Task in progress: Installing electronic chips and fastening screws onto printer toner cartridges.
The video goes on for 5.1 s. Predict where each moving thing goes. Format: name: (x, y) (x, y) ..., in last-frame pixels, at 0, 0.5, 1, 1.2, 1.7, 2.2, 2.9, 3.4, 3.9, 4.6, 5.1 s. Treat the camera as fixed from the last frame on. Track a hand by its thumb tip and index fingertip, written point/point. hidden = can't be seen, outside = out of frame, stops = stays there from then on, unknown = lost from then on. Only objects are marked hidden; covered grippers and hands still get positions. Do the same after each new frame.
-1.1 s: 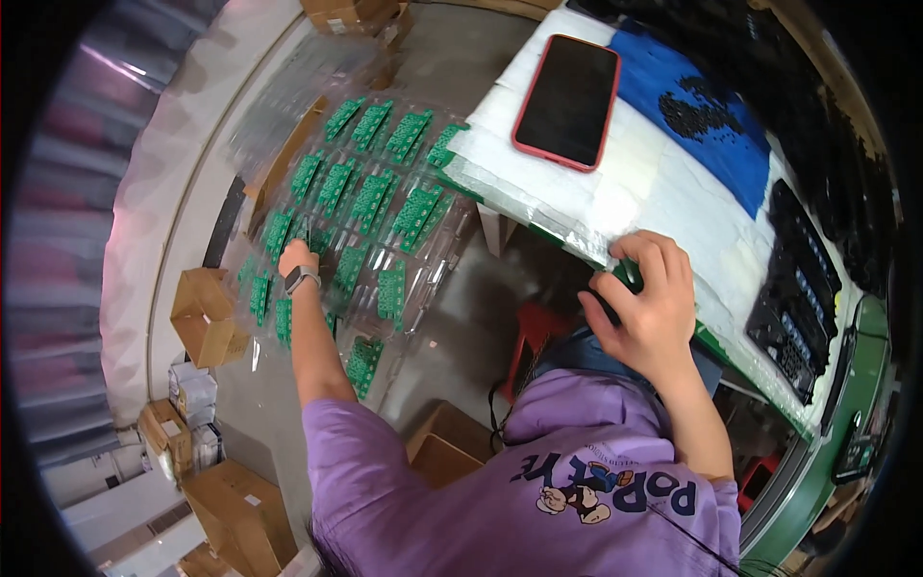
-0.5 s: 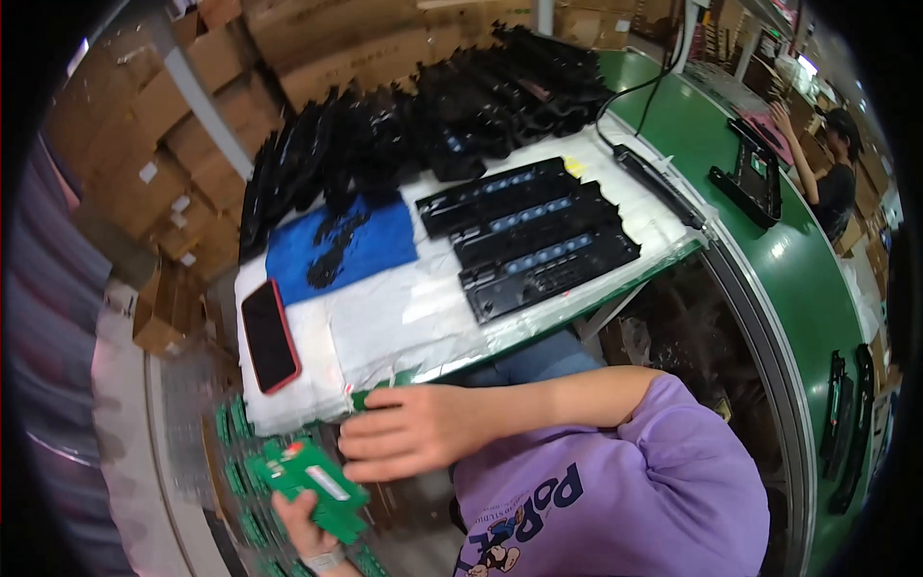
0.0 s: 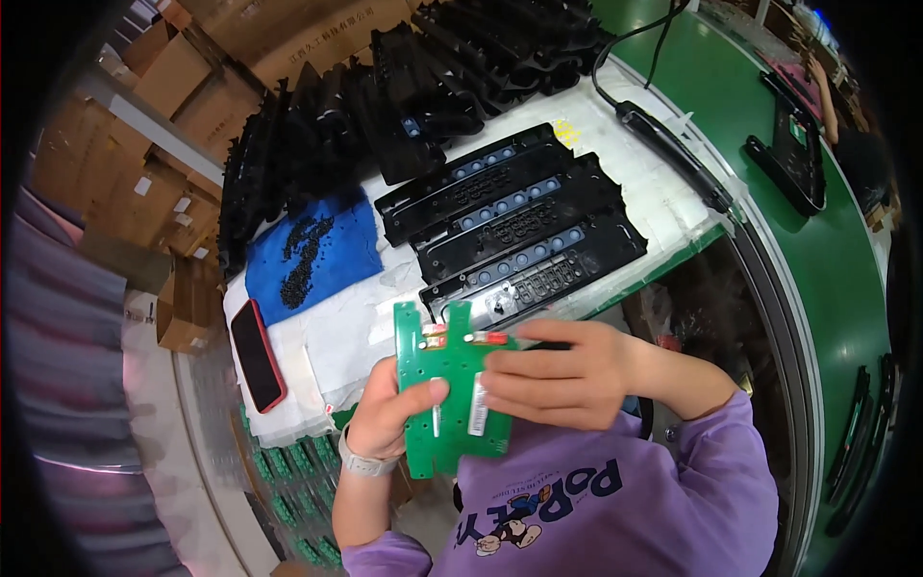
green circuit board with white label: (477, 389) (534, 285) (530, 284) (530, 286) (521, 278) (524, 282) (529, 288) stops
green circuit board with white label: (430, 392) (415, 261) (408, 267) (408, 266) (412, 266) (461, 293) (510, 220) (504, 225) (511, 228) stops
green circuit board with white label: hidden hidden hidden hidden (391, 257) (414, 269) (398, 259) (383, 259) (450, 245) (475, 179) (477, 179)
left hand: (439, 383)/(455, 352) (369, 202)/(449, 215) (357, 216)/(438, 219) (357, 219)/(440, 219) (352, 224)/(430, 220) (388, 226)/(438, 238) (376, 227)/(411, 225) (351, 229)/(402, 231) (406, 236)/(421, 250) (437, 258)/(438, 241) (436, 263)/(441, 245)
right hand: (528, 401)/(501, 394) (572, 304)/(559, 282) (567, 309)/(548, 282) (567, 312)/(546, 277) (545, 300)/(523, 273) (510, 290)/(482, 274) (554, 235)/(546, 219) (546, 228)/(539, 214) (512, 250)/(491, 233) (520, 191)/(494, 175) (521, 201)/(494, 181)

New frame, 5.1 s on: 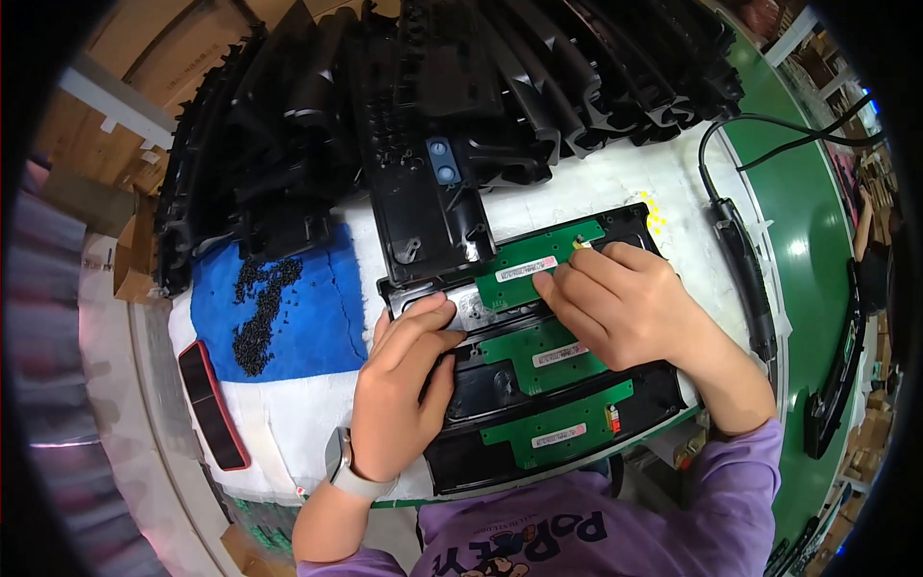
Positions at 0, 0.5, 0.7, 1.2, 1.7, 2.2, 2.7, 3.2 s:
left hand: (443, 361)/(455, 342) (441, 369)/(454, 346) (450, 373)/(456, 344) (195, 353)/(196, 346) (228, 358)/(222, 350) (210, 353)/(200, 348) (197, 338)/(189, 336) (249, 324)/(240, 314)
right hand: (573, 307)/(550, 277) (578, 312)/(559, 276) (582, 308)/(556, 270) (587, 303)/(575, 275) (585, 301)/(575, 280) (584, 313)/(572, 293) (583, 314)/(570, 292) (596, 308)/(586, 290)

